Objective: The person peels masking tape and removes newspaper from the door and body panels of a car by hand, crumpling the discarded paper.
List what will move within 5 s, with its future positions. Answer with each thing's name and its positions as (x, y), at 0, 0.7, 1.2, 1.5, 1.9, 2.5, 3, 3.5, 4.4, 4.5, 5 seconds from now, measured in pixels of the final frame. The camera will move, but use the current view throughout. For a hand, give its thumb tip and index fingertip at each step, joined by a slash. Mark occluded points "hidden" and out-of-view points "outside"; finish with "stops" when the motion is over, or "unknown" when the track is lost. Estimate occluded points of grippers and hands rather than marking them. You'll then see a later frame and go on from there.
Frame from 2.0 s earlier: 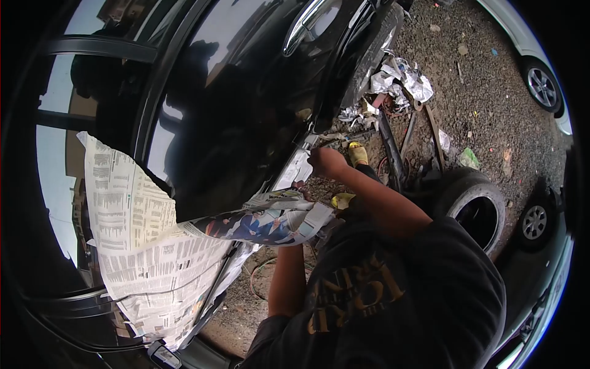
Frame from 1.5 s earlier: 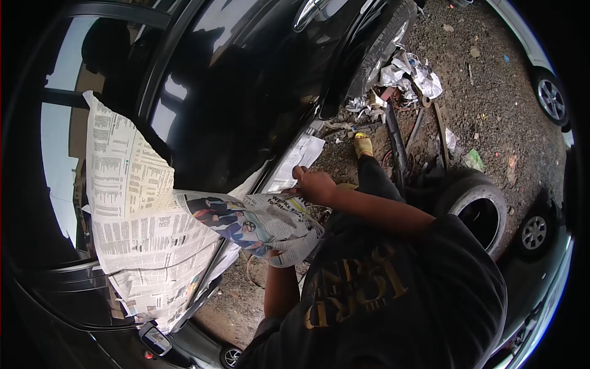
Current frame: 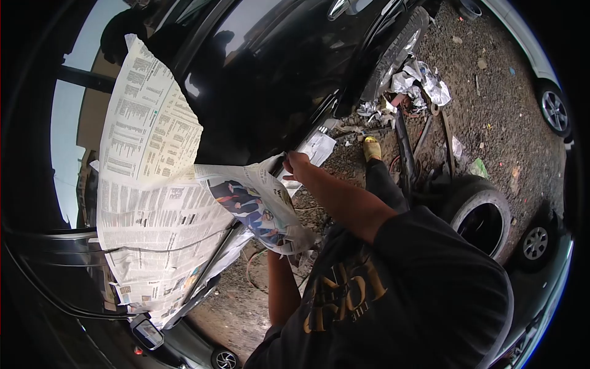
large newspaper sheet: (184, 171) (192, 172) (203, 207) (176, 299) (174, 331) (142, 268) (330, 307) (330, 299) (353, 206) (373, 172) (405, 151)
left hand: (262, 212)/(263, 207) (260, 204)/(264, 199) (250, 269)/(252, 269) (197, 321)/(203, 320) (165, 344)/(150, 329) (81, 320)/(59, 317) (311, 284)/(304, 260) (323, 281)/(318, 271) (335, 204)/(342, 189) (343, 200)/(338, 187) (408, 169)/(384, 148)
right hand: (288, 155)/(285, 157) (293, 199)/(295, 201) (252, 224)/(252, 222) (170, 265)/(169, 259) (164, 262)/(162, 255) (134, 153)/(105, 139) (87, 126)/(88, 115) unknown

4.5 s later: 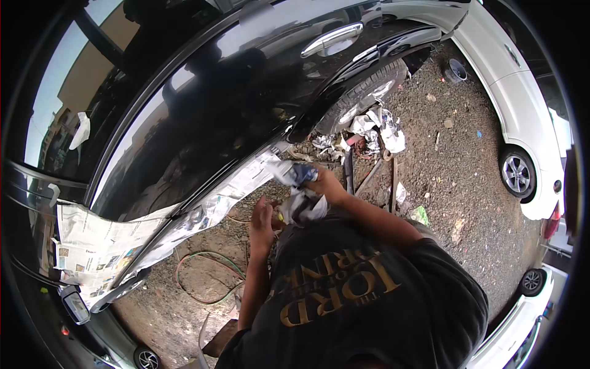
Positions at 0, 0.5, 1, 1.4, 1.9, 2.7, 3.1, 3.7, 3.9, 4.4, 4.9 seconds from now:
large newspaper sheet: (300, 189) (331, 177) (374, 132) (376, 135) hidden hidden hidden hidden hidden hidden hidden
black rear car door: (217, 106) (217, 106) (217, 106) (217, 106) (217, 106) (217, 106) (217, 106) (217, 106) (224, 86) (242, 106) (208, 116)
left hand: (269, 207)/(268, 197) (334, 195)/(316, 173) (334, 198)/(318, 183) (335, 180)/(329, 168) (314, 192)/(309, 193) outside outside (199, 287)/(187, 272) (240, 238)/(235, 227) (286, 203)/(288, 200) (284, 192)/(287, 188)
right hand: (304, 184)/(303, 168) (334, 185)/(321, 181) (382, 136)/(385, 138) (346, 142)/(327, 142) (319, 156)/(307, 166) (245, 189)/(248, 197) (272, 162)/(268, 162) (355, 33)/(344, 37) (348, 27)/(339, 32) (378, 66)/(363, 75) (359, 157)/(362, 174)

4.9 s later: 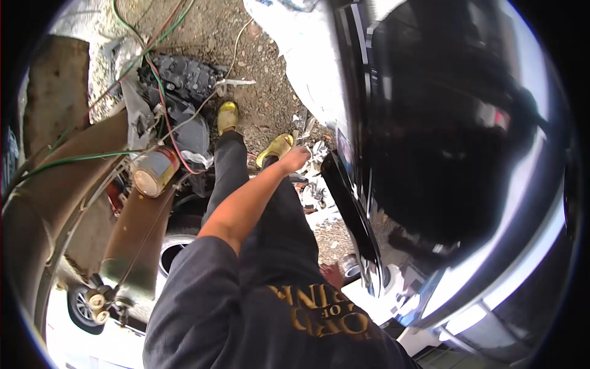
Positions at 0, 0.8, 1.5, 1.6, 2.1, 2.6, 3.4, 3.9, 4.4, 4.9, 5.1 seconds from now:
newspaper sheet with dark photo: (309, 78) (358, 115) (351, 109) (348, 108) (341, 105) (343, 105) (346, 103) (341, 110) (335, 112) (340, 111) (339, 113)
black rear car door: (452, 138) (443, 177) stops
left hand: (309, 155)/(310, 156) (334, 131)/(338, 133) (336, 137)/(337, 139) (335, 138)/(334, 140) (325, 136)/(327, 137) (328, 143)/(329, 141) (333, 157)/(334, 146) (332, 165)/(337, 159) (336, 176)/(340, 166) (334, 179)/(336, 171) (334, 180)/(338, 173)
right hand: (345, 260)/(329, 261) (346, 208)/(340, 202) (309, 204)/(310, 210) (305, 201)/(309, 206) (303, 198)/(308, 203) (302, 196)/(306, 199) (299, 199)/(305, 197) stops

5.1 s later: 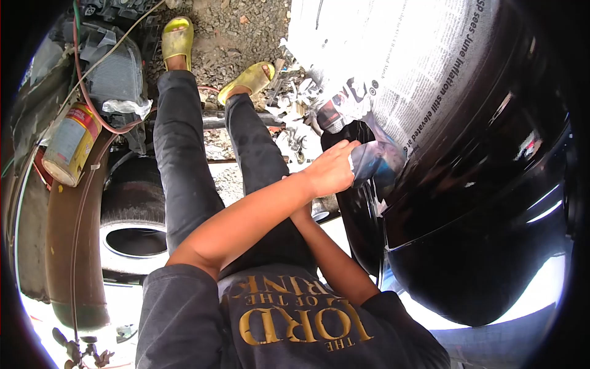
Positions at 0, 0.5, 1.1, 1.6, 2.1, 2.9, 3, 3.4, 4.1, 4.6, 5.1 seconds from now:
newspaper sheet with dark photo: (387, 65) (386, 66) (385, 66) (384, 66) (383, 68) (393, 57) (397, 50) (369, 53) (368, 64) (397, 58) outside
left hand: (350, 176)/(357, 162) (364, 186)/(373, 159) (379, 199)/(374, 192) (375, 216)/(370, 218) (382, 210)/(365, 219) (278, 163)/(300, 151) (252, 156)/(269, 153) (298, 178)/(296, 163) (413, 182)/(408, 170) (379, 148)/(379, 132) (187, 148)/(208, 105)
right hand: (281, 184)/(289, 179) (284, 178)/(291, 180) (288, 175)/(293, 179) (289, 173)/(296, 178) (290, 173)/(295, 177) (308, 174)/(313, 164) (339, 181)/(337, 160) (332, 148)/(333, 137) (308, 160)/(323, 150) (341, 162)/(354, 132) outside/(462, 14)

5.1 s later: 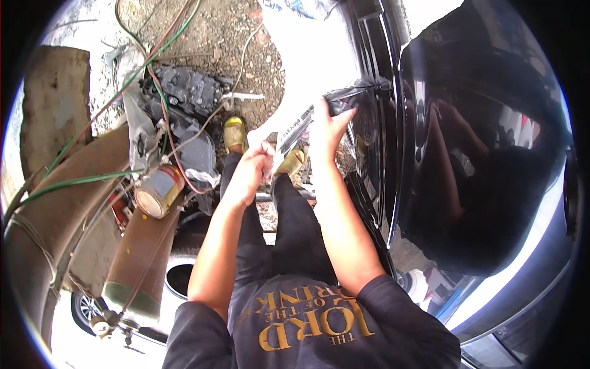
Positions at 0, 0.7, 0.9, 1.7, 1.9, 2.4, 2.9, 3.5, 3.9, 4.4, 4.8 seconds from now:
newspaper sheet with dark photo: (300, 101) (298, 46) (291, 70) (278, 209) (301, 187) (314, 235) (330, 284) (325, 289) hidden hidden hidden
black rear car door: (479, 161) (479, 161) (479, 161) (479, 161) (479, 161) (479, 161) (479, 161) (479, 161) (479, 161) (454, 198) (468, 171)
left hand: (268, 164)/(273, 154) (272, 26)/(258, 11) (310, 33)/(303, 28) (286, 187)/(279, 163) (291, 236)/(243, 133) (315, 214)/(312, 207) (338, 245)/(323, 226) (346, 298)/(351, 282) (343, 309)/(349, 293) (343, 314)/(349, 300) (339, 322)/(346, 310)
right hand: (322, 99)/(347, 98) (269, 68)/(268, 50) (263, 88)/(263, 76) (281, 161)/(289, 172) (371, 162)/(312, 140) (309, 267)/(285, 239) (329, 331)/(359, 304) (341, 292)/(339, 289) (373, 323)/(374, 322) (433, 345)/(429, 345) (459, 325)/(456, 323)

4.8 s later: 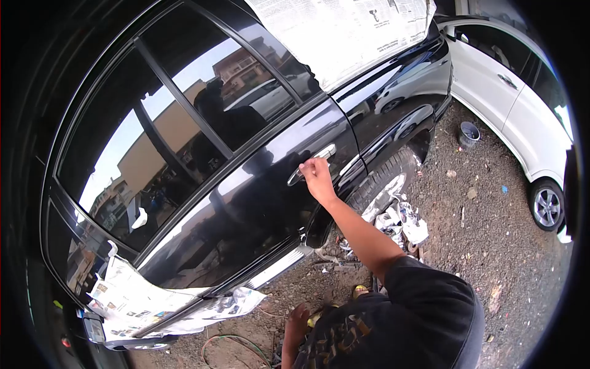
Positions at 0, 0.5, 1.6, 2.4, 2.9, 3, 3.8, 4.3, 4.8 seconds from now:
black rear car door: (254, 208) (256, 193) (256, 193) hidden hidden hidden hidden hidden hidden
left hand: (307, 313)/(305, 307) (302, 317)/(297, 310) (228, 368)/(230, 366) (160, 358)/(163, 359) (135, 344)/(136, 344) (137, 342)/(138, 341) (153, 355)/(156, 355) (156, 359)/(159, 359) (151, 338)/(154, 337)
right hand: (303, 167)/(308, 169) (305, 269)/(306, 269) (213, 340)/(216, 340) (190, 340)/(191, 338) (166, 334)/(170, 333) (166, 334)/(170, 333) (186, 350)/(188, 349) outside outside

